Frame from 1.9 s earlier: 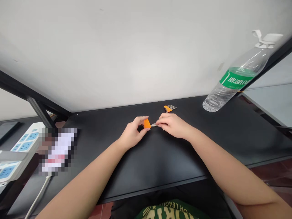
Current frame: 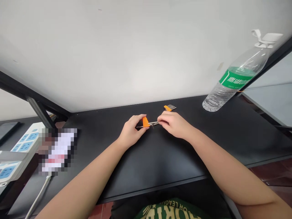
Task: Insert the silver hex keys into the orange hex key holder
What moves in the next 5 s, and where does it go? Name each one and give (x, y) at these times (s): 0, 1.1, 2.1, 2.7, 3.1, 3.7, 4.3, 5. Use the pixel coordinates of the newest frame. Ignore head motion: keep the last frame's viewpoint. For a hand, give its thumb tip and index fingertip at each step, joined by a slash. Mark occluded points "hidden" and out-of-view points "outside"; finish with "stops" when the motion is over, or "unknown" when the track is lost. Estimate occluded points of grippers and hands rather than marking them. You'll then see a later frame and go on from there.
orange hex key holder: (146, 122) (147, 124) (148, 125) (147, 128) (146, 126) (145, 123) (146, 125) (148, 128)
large silver hex key: (146, 127) (147, 128) hidden hidden (151, 131) (150, 130) (151, 131) (153, 133)
large silver hex key: (154, 123) (154, 123) (153, 128) (153, 130) (152, 128) (151, 127) hidden hidden
left hand: (147, 127)/(146, 116) (148, 128)/(147, 117) (151, 131)/(149, 119) (151, 132)/(149, 123) (149, 130)/(147, 122) (149, 129)/(147, 117) (149, 129)/(148, 119) (153, 132)/(150, 125)
right hand: (161, 122)/(160, 125) (161, 122)/(157, 126) (153, 129)/(153, 129) (151, 130)/(152, 129) (164, 124)/(163, 127) (166, 130)/(167, 131) (159, 127)/(159, 130) (156, 126)/(155, 127)

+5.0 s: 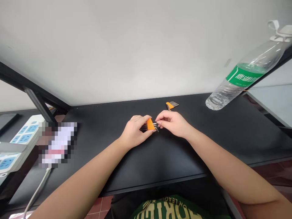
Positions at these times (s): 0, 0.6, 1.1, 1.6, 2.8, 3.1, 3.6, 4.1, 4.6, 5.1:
medium silver hex key: (160, 119) (160, 119) (162, 123) (155, 122) (155, 121) (154, 126) (152, 123) (151, 122) hidden hidden
small silver hex key: hidden hidden (160, 115) (160, 115) (160, 115) (160, 115) (160, 115) (160, 118) (152, 118) (152, 122)
right hand: (159, 122)/(157, 123) (168, 120)/(165, 121) (169, 125)/(170, 127) (162, 122)/(162, 126) (163, 121)/(161, 125) (159, 126)/(156, 131) (165, 117)/(165, 119) (166, 119)/(167, 122) (162, 122)/(156, 125) (160, 125)/(158, 130)

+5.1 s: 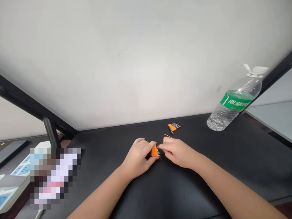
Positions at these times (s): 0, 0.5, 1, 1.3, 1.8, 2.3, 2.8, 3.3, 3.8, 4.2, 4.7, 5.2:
small silver hex key: (167, 143) (167, 143) (167, 143) (167, 143) (167, 143) (167, 143) (167, 143) (167, 143) (168, 150) (163, 150) (163, 150) (165, 153)
left hand: (156, 155)/(157, 144) (153, 152)/(156, 142) (156, 156)/(158, 144) (157, 156)/(158, 144) (159, 159)/(161, 145) (160, 158)/(160, 147) (162, 159)/(161, 149) (160, 156)/(159, 144) (159, 154)/(159, 142) (160, 155)/(159, 143) (160, 155)/(159, 143) (163, 157)/(163, 147)
right hand: (166, 149)/(164, 155) (166, 152)/(162, 156) (165, 152)/(168, 159) (165, 152)/(157, 154) (165, 154)/(161, 158) (168, 150)/(166, 158) (161, 152)/(161, 151) (174, 137)/(174, 139) (174, 150)/(175, 152) (170, 148)/(170, 152) (171, 148)/(170, 152) (166, 148)/(164, 155)

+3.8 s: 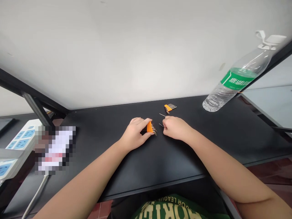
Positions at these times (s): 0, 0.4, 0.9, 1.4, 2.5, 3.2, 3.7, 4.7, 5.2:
small silver hex key: (162, 125) (155, 123) (155, 124) (155, 127) hidden hidden hidden hidden hidden
thin silver hex key: (162, 115) (162, 115) (162, 115) (162, 115) (163, 116) (155, 117) (157, 121) stops
left hand: (153, 132)/(153, 121) (154, 132)/(153, 121) (154, 133)/(153, 122) (156, 134)/(156, 125) (154, 132)/(155, 120) stops
right hand: (167, 129)/(168, 130) (164, 126)/(163, 129) (165, 126)/(163, 130) (160, 126)/(157, 132) (169, 117)/(168, 120) (162, 123)/(157, 125) (159, 125)/(162, 128) stops

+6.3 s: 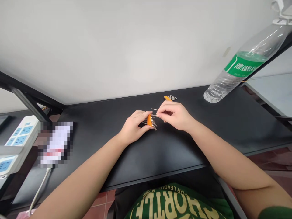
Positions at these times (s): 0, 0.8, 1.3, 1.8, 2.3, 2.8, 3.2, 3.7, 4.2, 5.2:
left hand: (154, 128)/(154, 113) (153, 126)/(151, 113) (153, 126)/(152, 114) (154, 127)/(153, 115) (155, 129)/(155, 117) (155, 129)/(155, 117) (155, 129)/(155, 118) (154, 129)/(155, 117) (154, 128)/(154, 115) (151, 123)/(147, 114)
right hand: (158, 115)/(158, 118) (161, 114)/(156, 119) (161, 114)/(155, 119) (159, 117)/(154, 122) (153, 119)/(153, 121) (157, 118)/(153, 122) (157, 118)/(152, 120) (151, 119)/(152, 123) (152, 115)/(154, 120) (149, 116)/(152, 118)

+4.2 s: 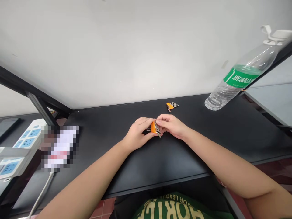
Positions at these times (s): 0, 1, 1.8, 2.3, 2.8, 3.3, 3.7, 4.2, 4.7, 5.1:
orange hex key holder: (153, 128) (149, 124) (144, 120) (149, 123) (147, 121) (145, 120) (147, 121) (150, 125) (146, 122) (147, 122)
large silver hex key: (159, 134) (156, 130) (159, 122) (157, 124) (155, 125) stops
large silver hex key: hidden hidden hidden (153, 123) (156, 119) (160, 119) (155, 124) stops
medium silver hex key: hidden hidden hidden hidden hidden hidden hidden (154, 124) (160, 120) hidden
left hand: (158, 134)/(158, 121) (154, 128)/(151, 120) (146, 123)/(144, 117) (152, 127)/(149, 120) (148, 125)/(147, 119) (148, 124)/(145, 118) (150, 126)/(148, 119) (152, 128)/(150, 122) (150, 126)/(148, 119) (150, 126)/(149, 118)
right hand: (156, 121)/(158, 126) (154, 122)/(156, 124) (166, 122)/(165, 121) (157, 124)/(153, 125) (165, 118)/(160, 117) (164, 123)/(165, 121) (160, 125)/(160, 123) (157, 127)/(155, 124) (165, 119)/(164, 121) (159, 128)/(158, 128)

